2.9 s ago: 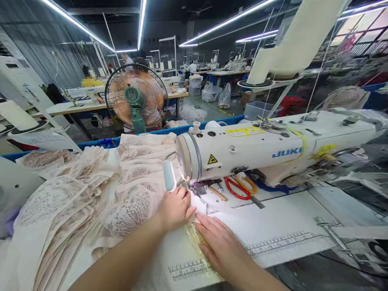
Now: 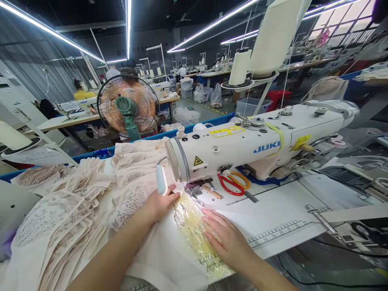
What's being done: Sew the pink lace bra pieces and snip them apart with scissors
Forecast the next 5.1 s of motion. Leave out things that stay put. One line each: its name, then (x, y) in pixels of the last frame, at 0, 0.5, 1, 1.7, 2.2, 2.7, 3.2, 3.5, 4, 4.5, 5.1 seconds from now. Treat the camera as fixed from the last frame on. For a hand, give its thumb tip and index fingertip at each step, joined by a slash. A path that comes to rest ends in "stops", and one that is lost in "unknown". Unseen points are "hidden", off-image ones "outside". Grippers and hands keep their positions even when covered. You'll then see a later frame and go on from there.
pink lace bra piece: (142, 218) (139, 234) (144, 227) (155, 270) (149, 240) (150, 236) (145, 233) (145, 229) (145, 229) (146, 227) (145, 222)
left hand: (174, 199)/(179, 195) (154, 207)/(148, 193) (152, 204)/(152, 189) (129, 241)/(136, 229) (136, 204)/(139, 204) (171, 180)/(168, 182) (189, 223)/(190, 204) (190, 216)/(188, 204) (191, 214)/(188, 201) (192, 213)/(189, 200) (188, 207)/(186, 196)

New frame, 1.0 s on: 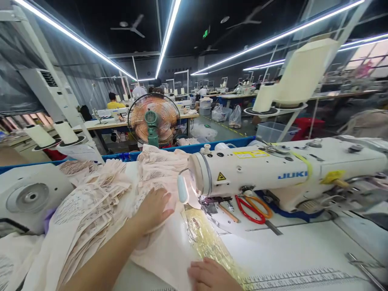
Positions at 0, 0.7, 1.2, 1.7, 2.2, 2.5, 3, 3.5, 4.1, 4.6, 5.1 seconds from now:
pink lace bra piece: (159, 230) (173, 270) (164, 244) (162, 242) (161, 236) (160, 233) (160, 233) (161, 231) (161, 226) (160, 223) (159, 220)
left hand: (169, 210)/(169, 195) (152, 235)/(156, 228) (157, 205)/(158, 207) (188, 191)/(184, 192) (205, 237)/(206, 219) (205, 231)/(204, 219) (206, 229)/(204, 216) (207, 229)/(204, 215) (203, 222)/(202, 211) (202, 230)/(210, 228) (197, 216)/(203, 217)

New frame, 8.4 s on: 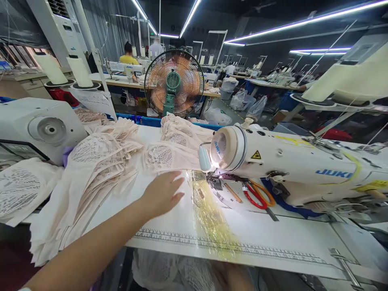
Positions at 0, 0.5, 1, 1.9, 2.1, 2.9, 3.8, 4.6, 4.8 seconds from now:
pink lace bra piece: hidden (200, 278) (211, 248) (161, 187) (162, 186) (162, 184) (169, 178) (168, 179) (165, 178)
left hand: (180, 192)/(183, 181) outside/(189, 278) (179, 259)/(192, 229) (211, 202)/(212, 188) (211, 203)/(209, 191) (210, 192)/(208, 181) (200, 193)/(210, 195) (197, 187)/(206, 189) (196, 187)/(205, 189)

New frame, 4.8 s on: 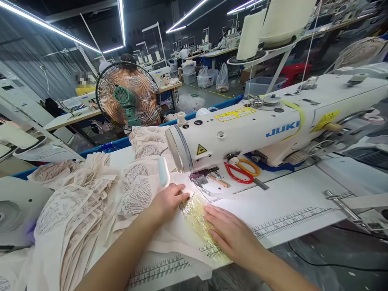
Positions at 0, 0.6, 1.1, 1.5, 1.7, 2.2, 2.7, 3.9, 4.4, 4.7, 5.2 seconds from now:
pink lace bra piece: (144, 206) (145, 196) (155, 210) (158, 234) (153, 222) (162, 221) (153, 225) (156, 221) (158, 222) (157, 218) (156, 218)
left hand: (178, 198)/(189, 195) (172, 191)/(183, 185) (148, 204)/(154, 190) (133, 210)/(137, 217) (134, 197)/(136, 202) (187, 169)/(185, 168) (191, 202)/(192, 189) stops
right hand: (213, 229)/(203, 218) (212, 229)/(202, 221) (200, 230)/(195, 235) (208, 207)/(209, 216) (206, 200)/(200, 204) (180, 225)/(177, 207) (195, 223)/(187, 210) (206, 213)/(196, 209) stops

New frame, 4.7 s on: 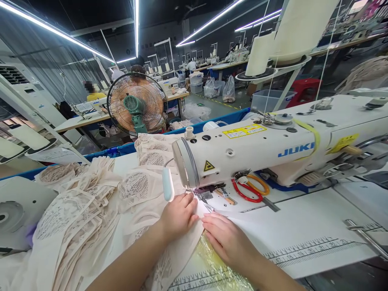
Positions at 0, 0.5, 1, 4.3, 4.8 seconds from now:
pink lace bra piece: (156, 230) (156, 230) (155, 230) (143, 194) (143, 194)

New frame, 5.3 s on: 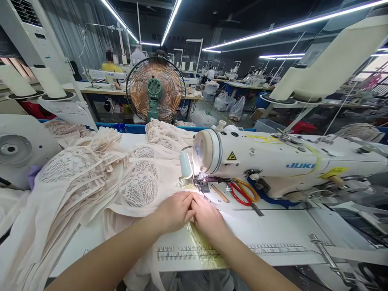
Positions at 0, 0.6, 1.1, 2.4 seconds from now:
pink lace bra piece: (147, 198) (148, 194) (148, 193) (150, 187)
left hand: (197, 211)/(198, 197) (199, 200)/(194, 188) (199, 198)/(194, 187) (189, 211)/(197, 203)
right hand: (195, 209)/(186, 197) (211, 228)/(203, 218) (209, 234)/(200, 221) (201, 225)/(194, 210)

